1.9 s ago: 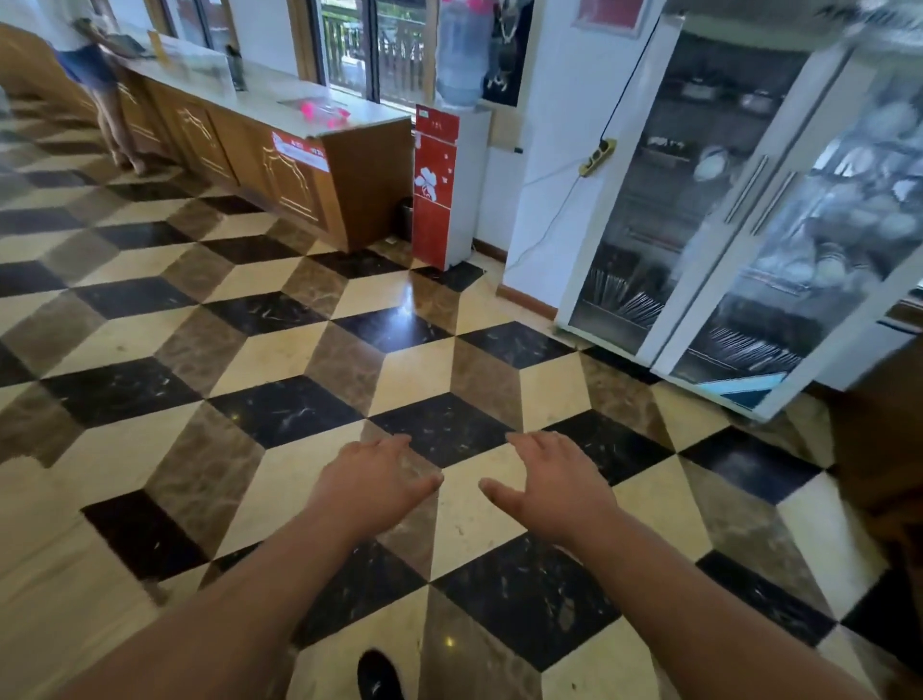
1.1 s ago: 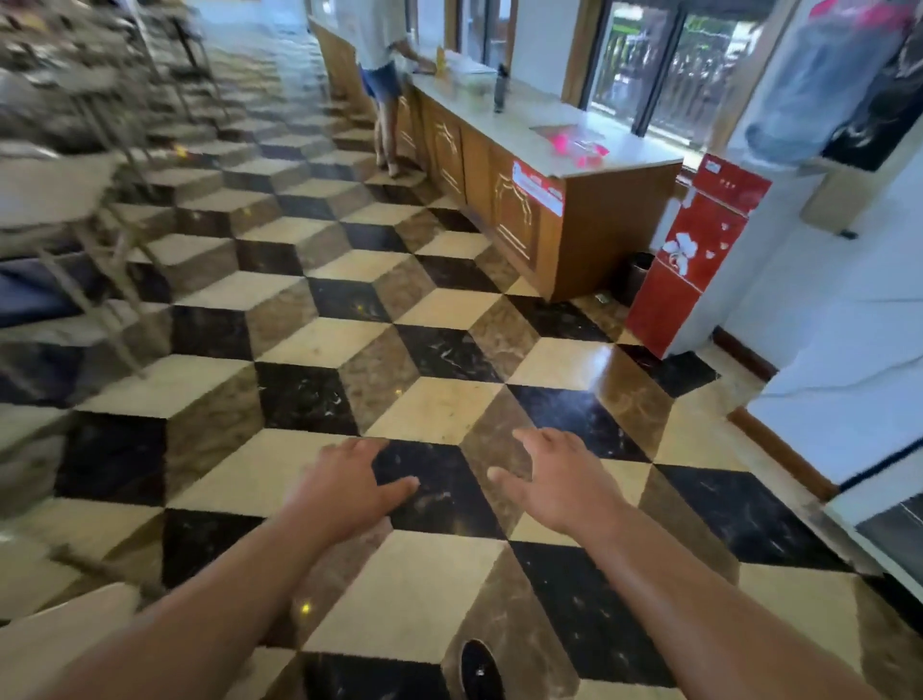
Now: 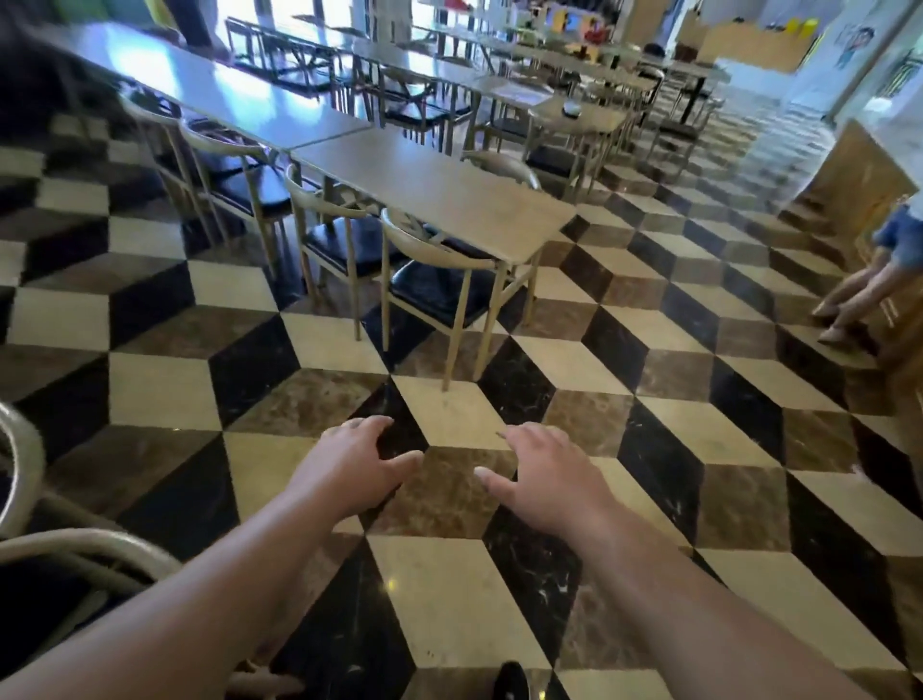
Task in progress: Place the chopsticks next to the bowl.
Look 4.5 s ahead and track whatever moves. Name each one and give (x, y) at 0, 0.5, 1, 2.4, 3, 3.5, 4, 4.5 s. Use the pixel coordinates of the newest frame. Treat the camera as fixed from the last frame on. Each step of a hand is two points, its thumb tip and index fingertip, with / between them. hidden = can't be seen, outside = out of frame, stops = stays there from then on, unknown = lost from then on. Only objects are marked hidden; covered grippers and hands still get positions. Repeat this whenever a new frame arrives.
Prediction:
left hand: (424, 446)/(392, 405) (286, 305)/(243, 299) (148, 272)/(101, 278) outside outside outside outside outside
right hand: (477, 462)/(499, 423) (355, 287)/(359, 267) (206, 238)/(200, 221) outside outside outside outside outside

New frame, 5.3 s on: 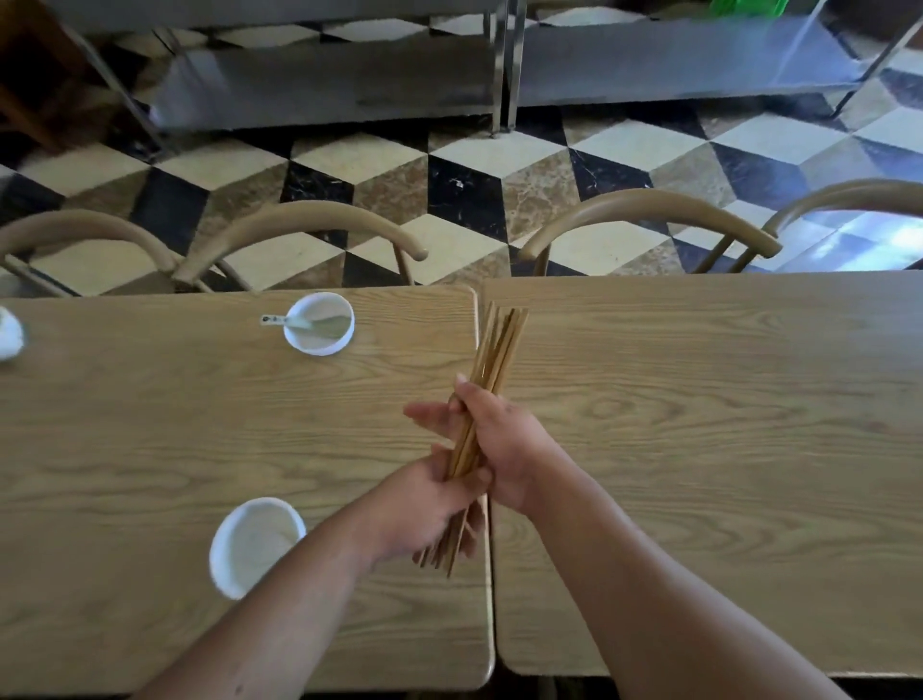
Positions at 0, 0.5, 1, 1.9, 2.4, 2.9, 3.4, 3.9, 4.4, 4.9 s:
bunch of wooden chopsticks: (473, 426) (154, 525) (165, 545) outside outside outside outside outside outside outside
pair of wooden chopsticks: hidden (224, 496) (358, 547) (353, 526) stops
left hand: (486, 471)/(479, 488) (144, 569)/(135, 625) (157, 591)/(158, 622) outside outside outside outside outside outside outside
right hand: (457, 379)/(447, 406) (145, 549)/(129, 580) (327, 547)/(318, 562) outside outside outside outside outside outside outside

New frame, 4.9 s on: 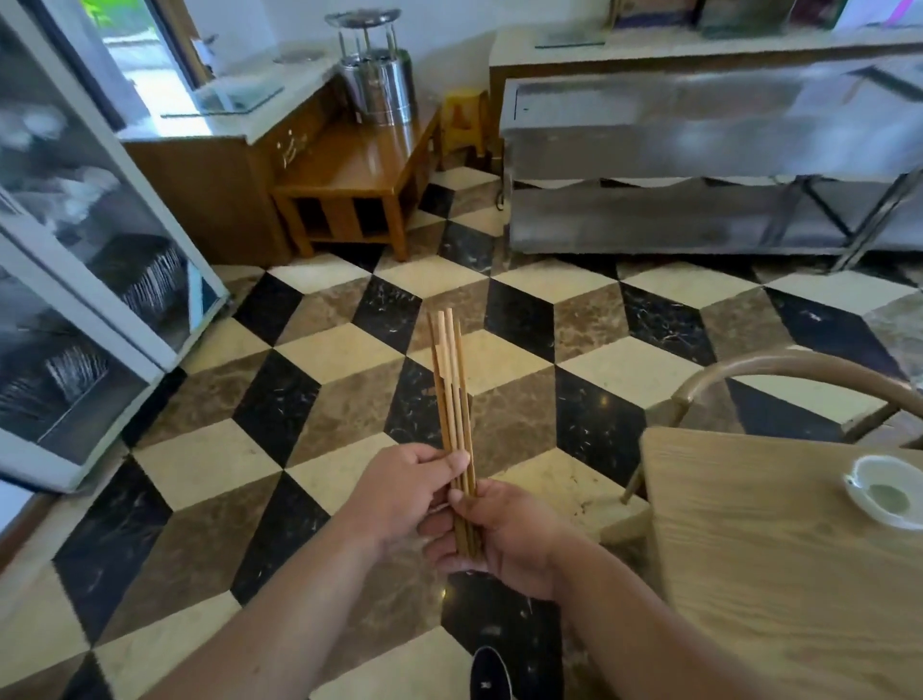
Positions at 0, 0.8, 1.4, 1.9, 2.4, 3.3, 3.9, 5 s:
bunch of wooden chopsticks: (456, 430) (536, 175) (750, 168) outside outside outside outside outside
pair of wooden chopsticks: hidden hidden hidden hidden hidden (815, 516) (835, 522) (835, 522)
left hand: (463, 452)/(469, 481) (544, 198)/(541, 217) (728, 195)/(724, 201) outside outside (904, 458)/(895, 455) outside outside
right hand: (453, 492)/(428, 508) (520, 226)/(507, 231) (711, 204)/(704, 206) (921, 224)/(910, 226) outside (816, 472)/(808, 466) outside outside

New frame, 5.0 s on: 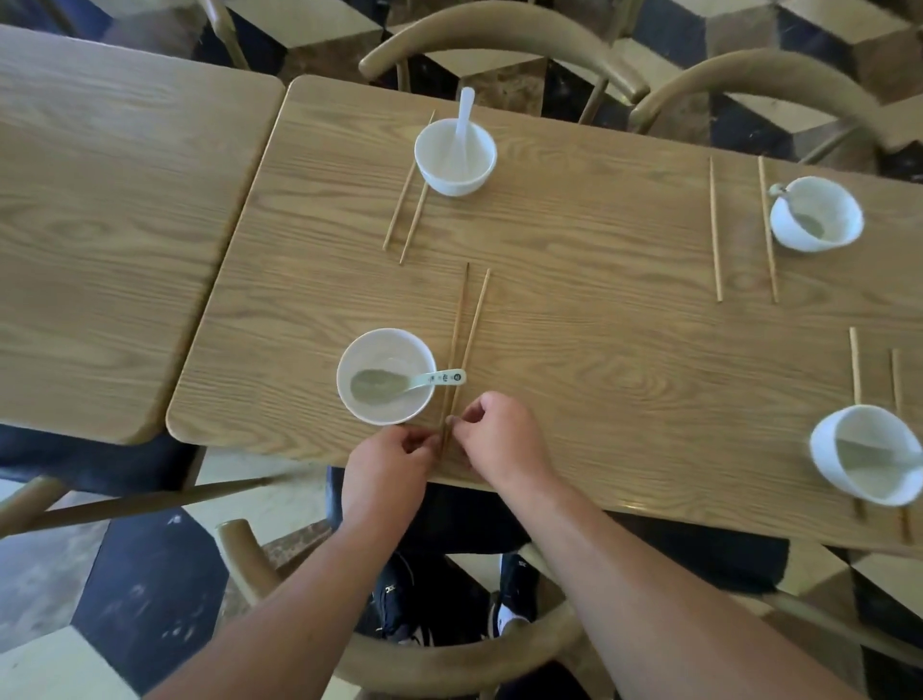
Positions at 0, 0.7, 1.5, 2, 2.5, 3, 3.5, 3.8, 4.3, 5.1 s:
bunch of wooden chopsticks: (461, 354) (455, 349) (456, 351) (459, 351) (455, 352) (451, 355) (458, 323) stops
pair of wooden chopsticks: (878, 430) (878, 430) (878, 430) (878, 430) (878, 430) (878, 430) (878, 430) (878, 430) (878, 430) (909, 436)
left hand: (433, 434)/(436, 433) (432, 441)/(433, 440) (433, 440)/(433, 440) (436, 436)/(436, 444) (433, 442)/(439, 443) (432, 444)/(439, 448) (432, 445)/(438, 446) (542, 491)/(538, 528) (878, 538)/(888, 552) (904, 524)/(886, 532)
right hand: (448, 415)/(465, 426) (643, 388)/(624, 379) (578, 362)/(574, 366) (510, 428)/(525, 434) (455, 433)/(451, 437) (451, 428)/(452, 435) (467, 450)/(466, 459) (671, 498)/(668, 529) outside outside

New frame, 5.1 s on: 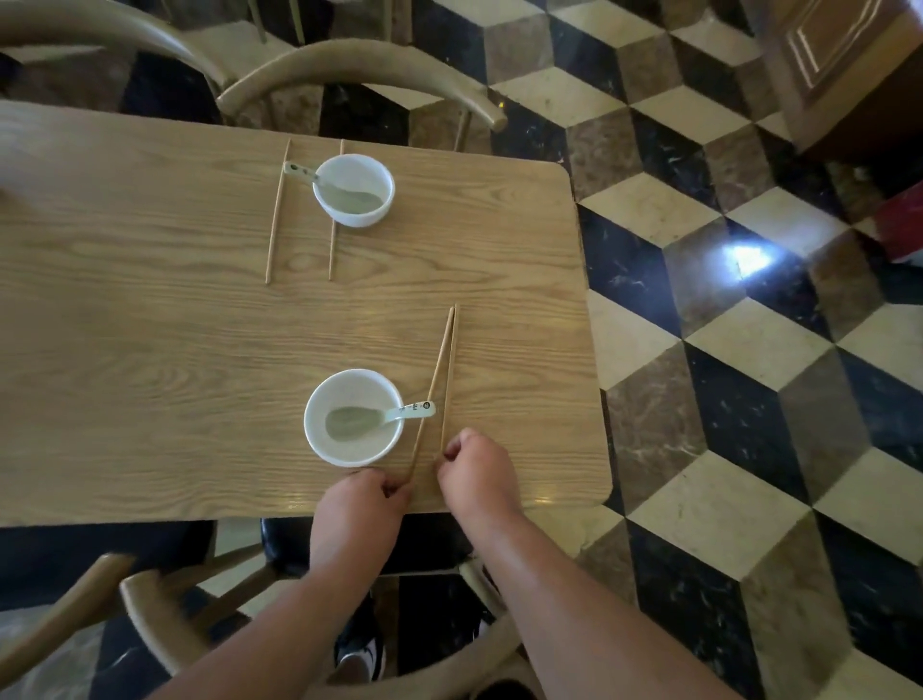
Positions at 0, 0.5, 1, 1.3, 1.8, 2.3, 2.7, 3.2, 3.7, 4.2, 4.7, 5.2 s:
pair of wooden chopsticks: (440, 393) (472, 380) (463, 392) (494, 429) (457, 389) (440, 387) (439, 392) (439, 391) (437, 390) (435, 377) stops
left hand: (406, 481)/(400, 492) (450, 470)/(444, 479) (464, 473)/(453, 462) (465, 467)/(439, 441) (436, 464)/(438, 470) (430, 472)/(435, 468) (429, 469)/(434, 467) (429, 469)/(431, 467) (430, 469)/(436, 470) (493, 481)/(478, 513) outside outside
right hand: (445, 457)/(449, 457) (479, 438)/(490, 439) (538, 415)/(525, 407) (549, 375)/(529, 374) (451, 460)/(461, 466) (437, 464)/(444, 472) (445, 466)/(448, 475) (445, 465)/(449, 471) (442, 464)/(445, 472) (529, 448)/(539, 462) outside outside

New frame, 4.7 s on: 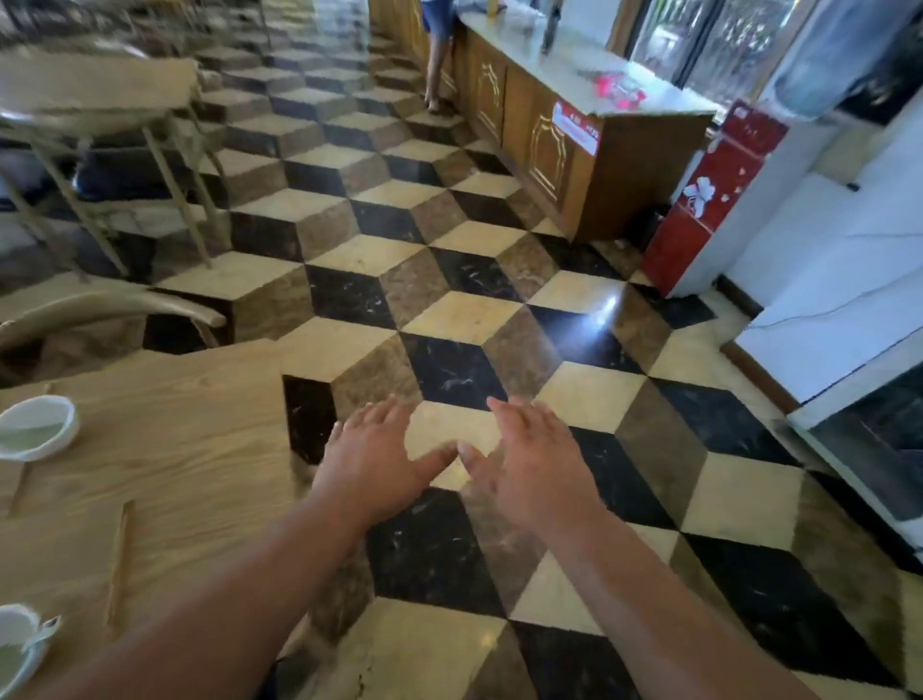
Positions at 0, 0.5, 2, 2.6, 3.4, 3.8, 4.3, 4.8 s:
pair of wooden chopsticks: (22, 469) (22, 469) (22, 469) (22, 469) (22, 469) (22, 469) (2, 481) outside
left hand: (462, 432)/(415, 388) (622, 348)/(572, 311) (257, 120)/(224, 130) outside outside (16, 369)/(35, 383) outside/(7, 418) outside
right hand: (462, 437)/(491, 395) (646, 347)/(654, 333) (277, 100)/(279, 106) (31, 95)/(14, 93) outside outside outside outside

